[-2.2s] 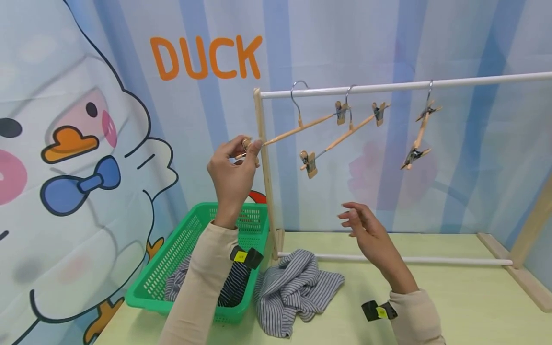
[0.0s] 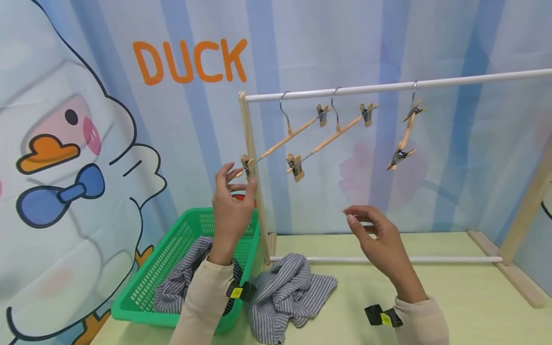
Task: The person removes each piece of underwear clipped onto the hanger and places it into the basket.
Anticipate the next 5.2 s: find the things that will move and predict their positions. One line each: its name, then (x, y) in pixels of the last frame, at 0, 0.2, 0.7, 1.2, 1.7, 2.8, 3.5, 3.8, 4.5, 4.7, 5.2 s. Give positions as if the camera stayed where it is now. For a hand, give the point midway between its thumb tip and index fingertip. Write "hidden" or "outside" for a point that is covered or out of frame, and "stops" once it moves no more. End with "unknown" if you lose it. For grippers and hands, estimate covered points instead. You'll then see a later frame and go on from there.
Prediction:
gray striped underwear: (289, 295) (289, 295) (289, 295) (289, 295) (289, 295) (289, 295) (297, 291) (300, 292) (299, 296) stops
left hand: (248, 171) (254, 176) (271, 193) (285, 214) (291, 222) (304, 267) (303, 284) (297, 285) unknown
right hand: (341, 212) (341, 212) (342, 212) (341, 212) (342, 212) (337, 214) (333, 228) stops

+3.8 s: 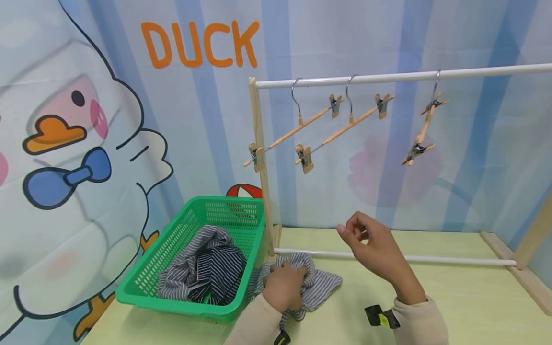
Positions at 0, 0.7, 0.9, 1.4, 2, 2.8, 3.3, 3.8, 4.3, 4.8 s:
gray striped underwear: (304, 287) (302, 291) (302, 293) (301, 293) (294, 276) (268, 250) (251, 244) (244, 240) (234, 237) (222, 238)

